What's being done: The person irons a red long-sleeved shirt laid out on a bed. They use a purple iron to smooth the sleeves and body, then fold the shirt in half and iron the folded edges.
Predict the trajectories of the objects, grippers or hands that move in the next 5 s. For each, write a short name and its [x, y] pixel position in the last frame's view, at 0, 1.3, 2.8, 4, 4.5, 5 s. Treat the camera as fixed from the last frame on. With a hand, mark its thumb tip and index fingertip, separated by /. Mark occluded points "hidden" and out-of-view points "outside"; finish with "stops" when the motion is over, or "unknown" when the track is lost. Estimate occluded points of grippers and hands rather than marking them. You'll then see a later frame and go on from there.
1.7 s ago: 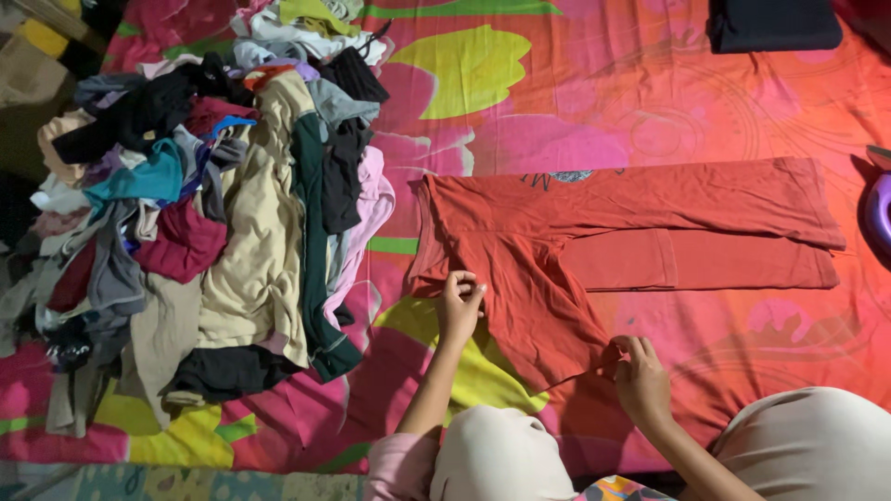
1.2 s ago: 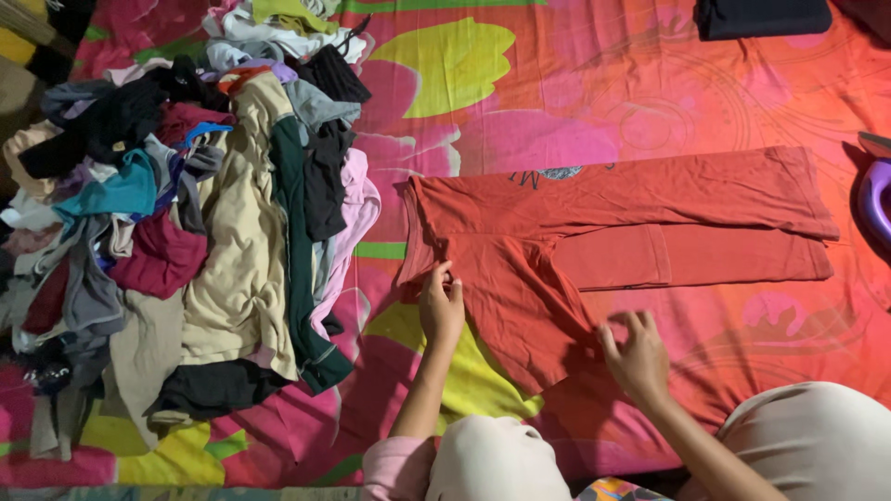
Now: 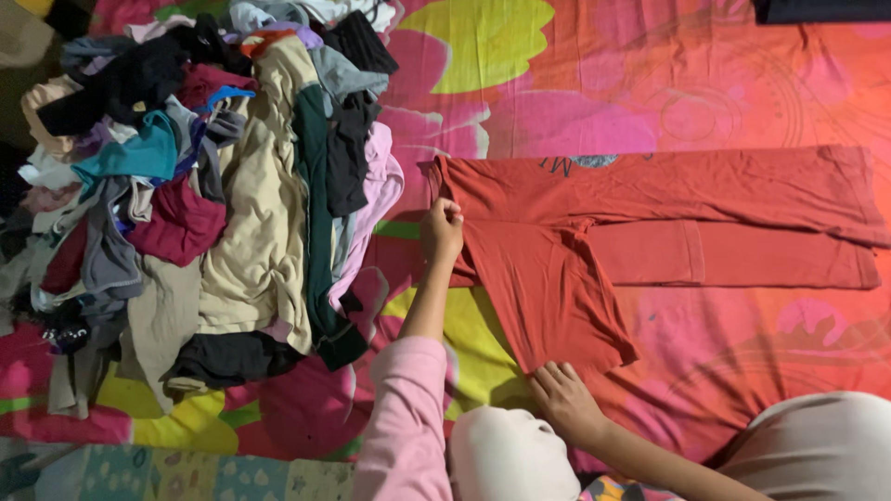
red shirt: [613, 234] [601, 244] [607, 228] [607, 228] [600, 258] [589, 247]
purple iron: outside outside outside [711, 163] [579, 180] [530, 171]
left hand: [459, 215]/[453, 210] [520, 369]/[517, 364] [542, 374]/[536, 323] [430, 165]/[407, 161] [443, 170]/[439, 170] [441, 167]/[438, 168]
right hand: [534, 406]/[533, 382] [622, 360]/[629, 351] [664, 371]/[670, 341] [711, 186]/[718, 171] [586, 187]/[610, 177] [540, 180]/[563, 166]

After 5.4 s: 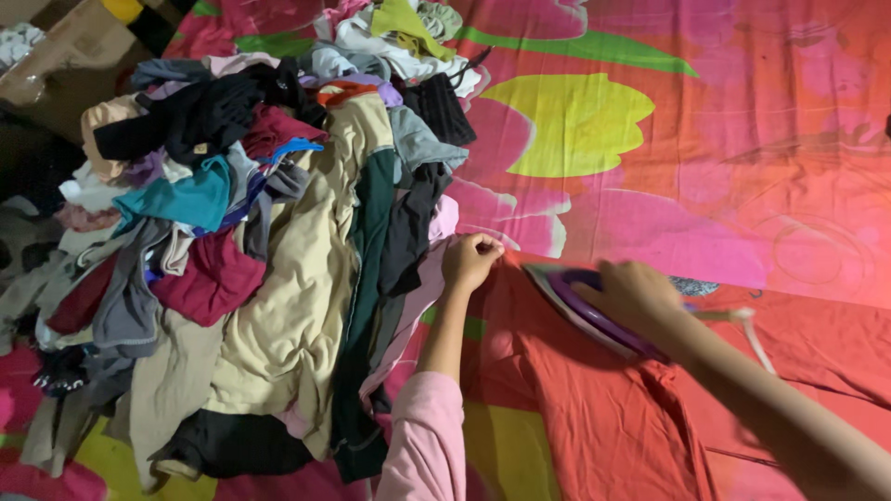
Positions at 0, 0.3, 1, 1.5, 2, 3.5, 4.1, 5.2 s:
purple iron: [599, 310] [587, 302] [591, 315] [581, 312] [574, 312] [640, 318] [639, 318] outside
left hand: [501, 247]/[496, 245] [516, 297]/[501, 300] [513, 315]/[505, 318] [510, 322]/[505, 327] [504, 322]/[499, 327] [518, 336]/[503, 336] [516, 309]/[501, 305] [587, 306]/[567, 261]
right hand: [577, 287]/[609, 281] [568, 287]/[601, 280] [573, 313]/[601, 299] [565, 314]/[583, 289] [556, 314]/[570, 288] [615, 308]/[648, 294] [609, 309]/[639, 294] outside

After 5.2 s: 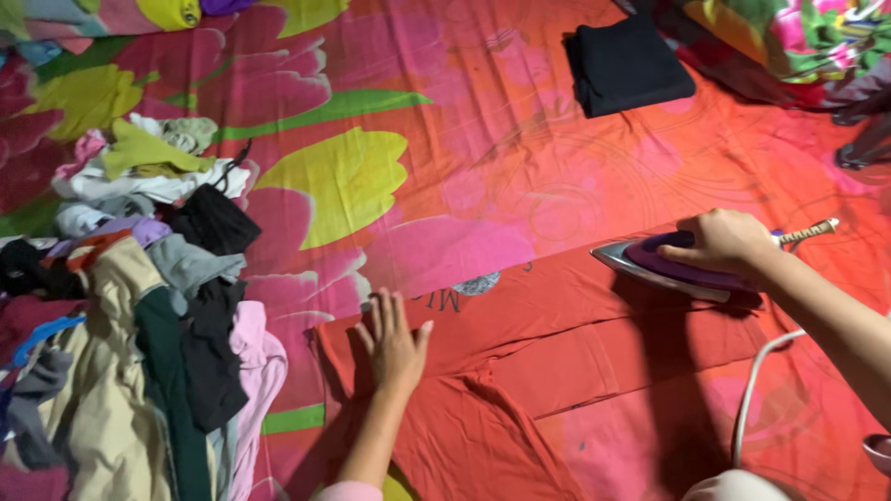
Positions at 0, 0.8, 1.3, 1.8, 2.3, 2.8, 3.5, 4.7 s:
purple iron: [675, 264] [710, 273] [733, 297] [733, 301] [732, 299] [702, 260] [731, 309] [695, 272]
left hand: [432, 318]/[397, 288] [498, 320]/[461, 277] [511, 281]/[491, 262] [677, 219]/[665, 220] [673, 207]/[670, 208] [630, 278]/[617, 233] [669, 225]/[660, 222] [643, 293]/[621, 244]
right hand: [653, 255]/[679, 242] [692, 244]/[731, 254] [714, 267]/[752, 281] [715, 288]/[755, 296] [716, 291]/[756, 296] [695, 236]/[730, 245] [715, 298]/[760, 305] [691, 255]/[723, 265]

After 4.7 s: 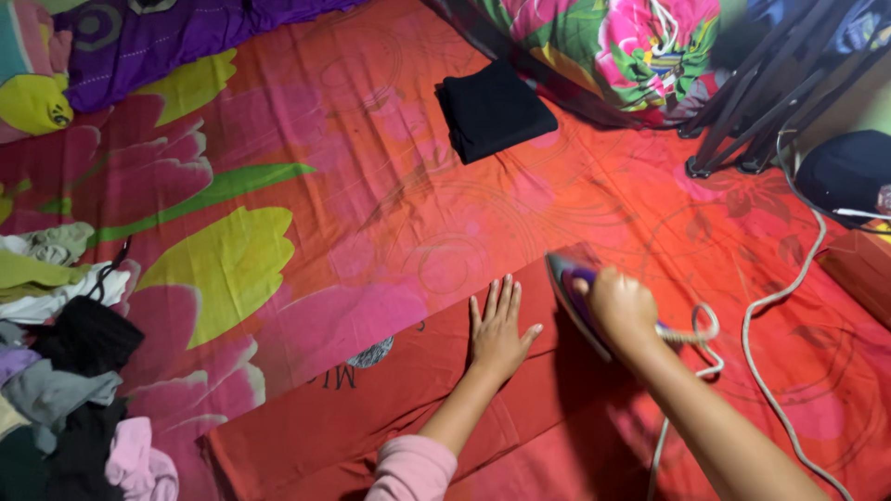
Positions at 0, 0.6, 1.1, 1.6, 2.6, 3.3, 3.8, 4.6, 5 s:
purple iron: [585, 299] [596, 281] [498, 340] [477, 330] [505, 328] [443, 356] [427, 369] [477, 342] [400, 357]
left hand: [540, 327]/[513, 281] [458, 363]/[425, 320] [350, 389]/[310, 357] [399, 375]/[355, 343] [385, 405]/[374, 394] [406, 413]/[401, 413] [299, 390]/[256, 368] [257, 404]/[242, 412] [250, 396]/[239, 405]
right hand: [578, 283]/[609, 289] [584, 253]/[621, 261] [480, 346]/[510, 323] [458, 336]/[489, 315] [493, 344]/[510, 310] [435, 369]/[454, 334] [415, 379]/[439, 345] [459, 344]/[488, 318] [378, 366]/[416, 339]

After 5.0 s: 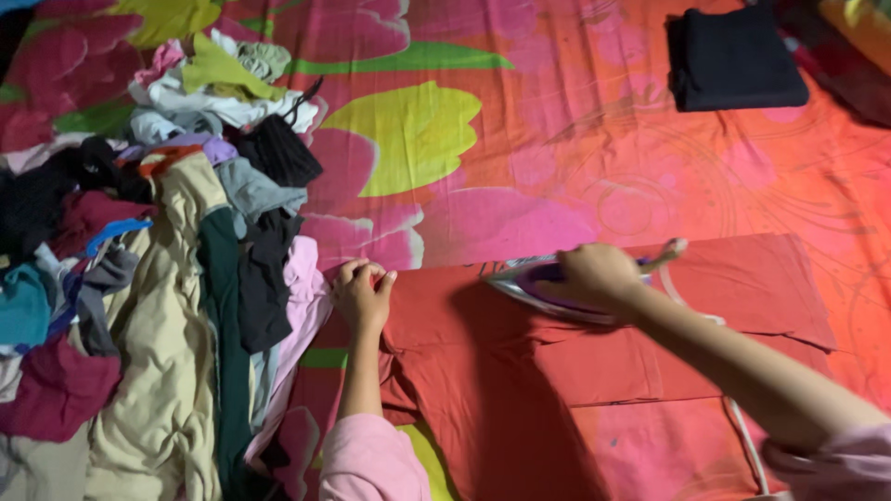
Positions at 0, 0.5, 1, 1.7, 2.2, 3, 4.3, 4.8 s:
purple iron: [557, 288] [543, 299] [587, 283] [652, 293] [682, 284] [766, 328] [799, 364] [768, 307]
left hand: [393, 275]/[381, 279] [392, 274]/[382, 275] [532, 296]/[512, 256] [593, 316]/[561, 264] [589, 316]/[558, 266] [589, 316]/[560, 266] [754, 255]/[741, 252] [728, 261]/[730, 233]
right hand: [537, 287]/[574, 278] [531, 303]/[566, 290] [575, 274]/[613, 271] [629, 278]/[665, 283] [670, 267]/[708, 277] [757, 302]/[800, 325] [790, 347]/[831, 366] [763, 282]/[792, 299]

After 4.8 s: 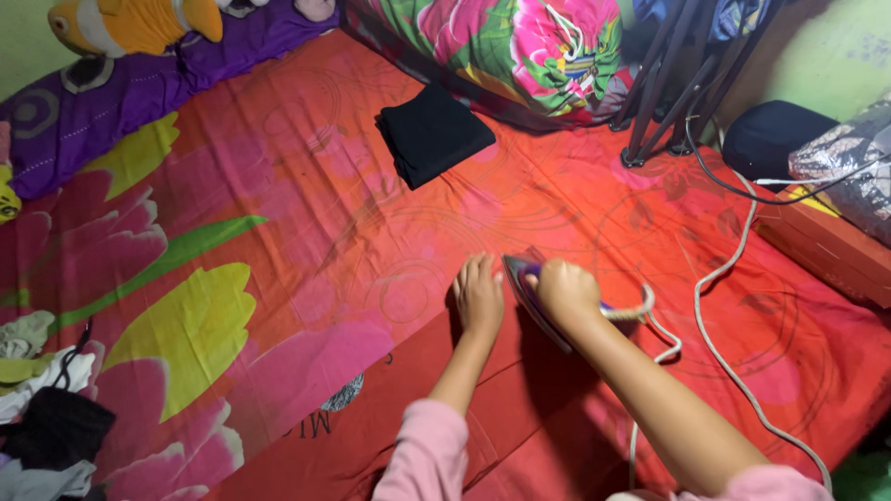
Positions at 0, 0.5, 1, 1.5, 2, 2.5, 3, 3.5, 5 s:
red shirt: [401, 397] [401, 397] [401, 397] [401, 397] [401, 397] [402, 393] [406, 387] [407, 377] [399, 403]
purple iron: [543, 299] [542, 291] [559, 301] [596, 318] outside [397, 497] [429, 489] outside outside
left hand: [501, 276]/[489, 253] [507, 314]/[480, 282] [506, 329]/[473, 295] [327, 467]/[301, 444] outside outside outside outside outside
right hand: [528, 282]/[555, 283] [530, 276]/[558, 279] [548, 279]/[581, 286] [572, 294]/[614, 293] outside [384, 491]/[410, 468] [408, 473]/[436, 453] [345, 499]/[370, 463] outside

